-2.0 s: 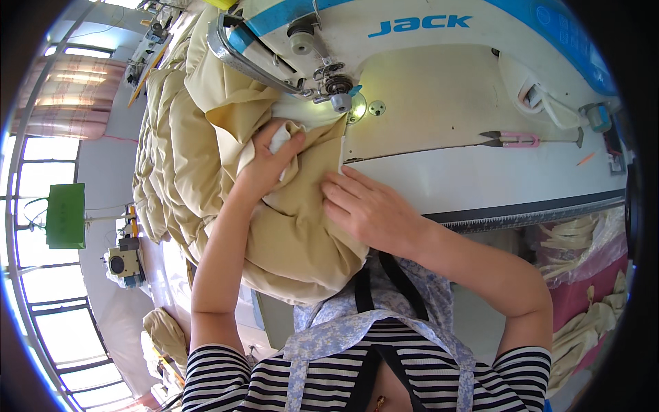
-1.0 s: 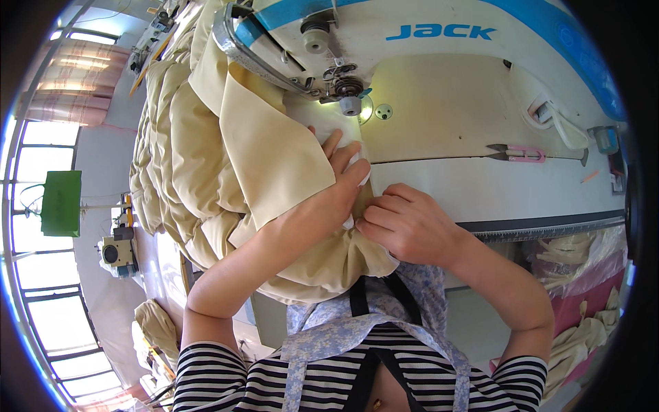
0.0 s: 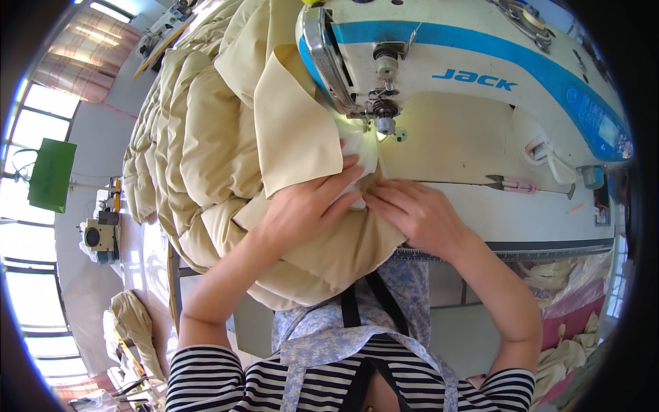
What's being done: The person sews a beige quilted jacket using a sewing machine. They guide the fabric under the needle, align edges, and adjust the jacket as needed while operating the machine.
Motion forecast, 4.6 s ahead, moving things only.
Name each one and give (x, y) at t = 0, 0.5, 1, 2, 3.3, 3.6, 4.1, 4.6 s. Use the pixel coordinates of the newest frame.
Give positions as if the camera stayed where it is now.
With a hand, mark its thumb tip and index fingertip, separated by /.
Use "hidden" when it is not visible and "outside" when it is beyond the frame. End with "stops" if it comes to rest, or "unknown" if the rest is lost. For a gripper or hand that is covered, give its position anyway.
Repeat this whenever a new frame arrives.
beige quilted jacket: (232, 160) (238, 164) (243, 120) (229, 131) (248, 128) (248, 125) (248, 131) (251, 133)
left hand: (338, 197)/(345, 169) (205, 173)/(204, 156) (222, 100)/(221, 85) (313, 201)/(349, 169) (331, 196)/(357, 162) (335, 172)/(356, 149) (346, 140)/(344, 129) (329, 179)/(361, 159)
right hand: (390, 212)/(374, 199) (371, 238)/(368, 226) (337, 227)/(330, 208) (352, 203)/(358, 202) (366, 192)/(367, 185) (375, 219)/(371, 197) (362, 232)/(363, 228) (364, 229)/(365, 223)

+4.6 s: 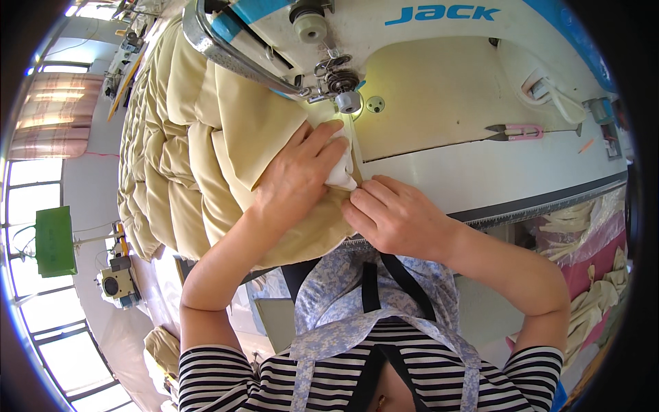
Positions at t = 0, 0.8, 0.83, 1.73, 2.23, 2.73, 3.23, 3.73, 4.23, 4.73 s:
left hand: (313, 172)/(341, 142) (313, 173)/(340, 142) (315, 174)/(342, 142) (333, 165)/(340, 129) (339, 162)/(347, 134) (326, 160)/(338, 122) (335, 174)/(343, 157) (328, 155)/(333, 124) (337, 158)/(342, 131) (340, 165)/(347, 129)
right hand: (364, 218)/(363, 212) (371, 220)/(363, 208) (372, 220)/(363, 208) (374, 201)/(364, 187) (376, 200)/(365, 188) (370, 206)/(354, 184) (381, 172)/(376, 168) (370, 184)/(359, 159) (365, 188)/(364, 159) (366, 180)/(371, 161)

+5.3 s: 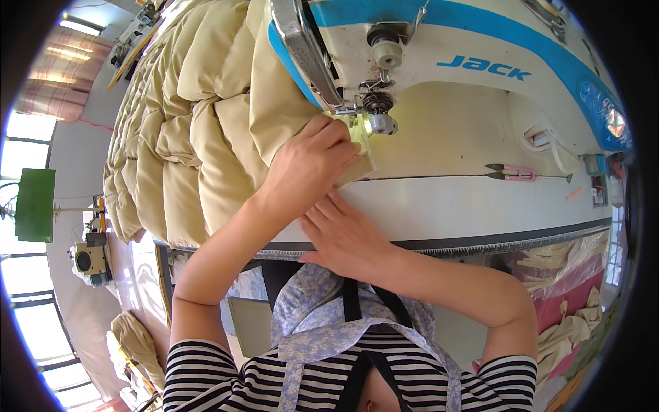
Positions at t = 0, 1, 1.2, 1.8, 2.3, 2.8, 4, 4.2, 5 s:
beige quilted jacket: (221, 124) (227, 124) (223, 125) (210, 125) (214, 119) (218, 124) (207, 131) (205, 129) (198, 132)
left hand: (346, 160)/(355, 148) (337, 148)/(337, 138) (344, 163)/(353, 152) (345, 153)/(352, 140) (344, 147)/(347, 136) (340, 135)/(340, 128) (333, 136)/(346, 125) (334, 132)/(347, 120) (248, 131)/(242, 109)
right hand: (300, 246)/(294, 205) (360, 201)/(363, 177) (360, 202)/(364, 177) (362, 193)/(358, 165) (342, 191)/(332, 173) (375, 178)/(358, 152) (386, 149)/(370, 128) (391, 149)/(373, 127) (378, 155)/(381, 137)

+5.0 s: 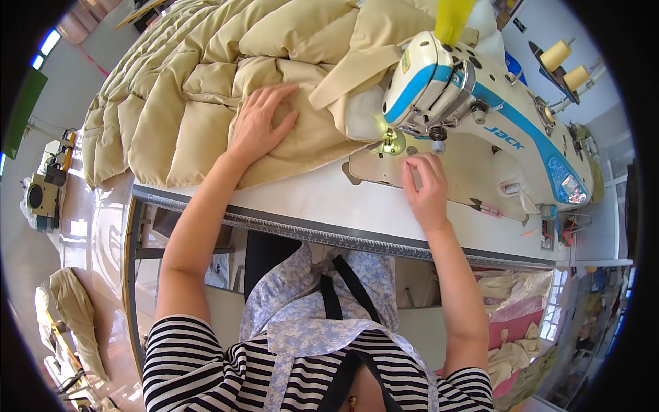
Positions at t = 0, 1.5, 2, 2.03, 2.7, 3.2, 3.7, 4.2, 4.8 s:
beige quilted jacket: (242, 93) (239, 144) (244, 138) (243, 138) (218, 141) (188, 148) (178, 171) (206, 163) (199, 132)
left hand: (290, 112)/(294, 91) (188, 226)/(185, 219) (255, 81)/(239, 60) (253, 83)/(239, 67) (119, 87)/(118, 78) (125, 157)/(145, 131) (162, 84)/(174, 76) (200, 65)/(206, 61) (111, 67)/(107, 69)
right hand: (394, 170)/(401, 158) (391, 173)/(379, 156) (348, 197)/(345, 192) (351, 202)/(348, 197) (327, 168)/(334, 141) (161, 217)/(149, 206) (257, 245)/(262, 240) (291, 186)/(297, 180) (230, 247)/(241, 241)

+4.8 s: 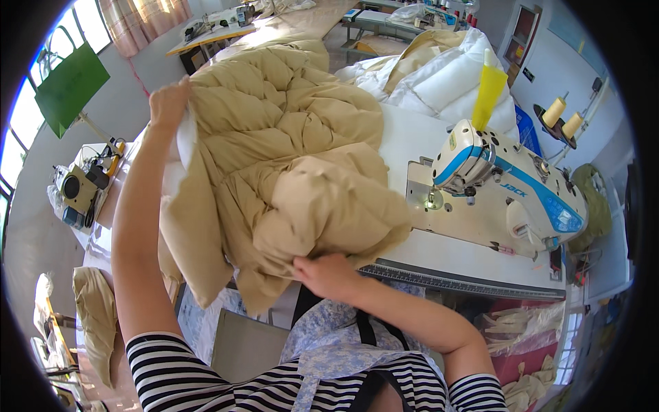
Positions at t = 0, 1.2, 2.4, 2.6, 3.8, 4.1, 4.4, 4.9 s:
beige quilted jacket: (278, 175) (279, 204) (247, 204) (250, 188) (341, 211) (346, 213) (347, 207) (364, 212)
left hand: (191, 92)/(185, 93) (306, 165)/(313, 147) (188, 17)/(190, 11) unknown
right hand: (296, 276)/(305, 273) (326, 225)/(322, 219) (255, 206)/(265, 196) (272, 248)/(289, 232) (412, 280)/(404, 269) (415, 279)/(408, 267) (419, 277)/(410, 263) (416, 281)/(412, 266)

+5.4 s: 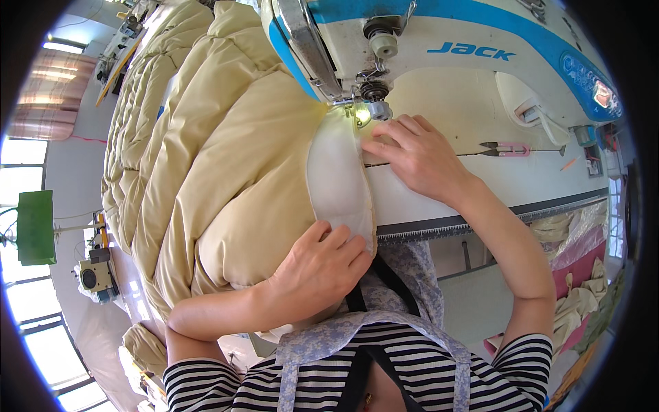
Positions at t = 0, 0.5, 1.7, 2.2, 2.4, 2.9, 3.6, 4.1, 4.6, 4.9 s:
beige quilted jacket: (247, 175) (246, 171) (246, 181) (247, 172) (245, 170) (236, 163) (245, 163) (242, 152) (232, 159) (231, 157)
left hand: (354, 271)/(356, 256) (357, 275)/(358, 267) (348, 169)/(359, 147) (347, 167)/(361, 145) (344, 163)/(359, 140) (341, 158)/(354, 142) (348, 160)/(354, 141) (343, 144)/(354, 128) (334, 151)/(348, 137) (331, 144)/(347, 129)
right hand: (390, 155)/(370, 143) (384, 164)/(364, 156) (388, 232)/(368, 223) (384, 232)/(368, 222) (384, 228)/(365, 216) (377, 226)/(366, 214) (380, 226)/(373, 216) (382, 209)/(373, 200) (377, 206)/(368, 196) (374, 197)/(367, 190)

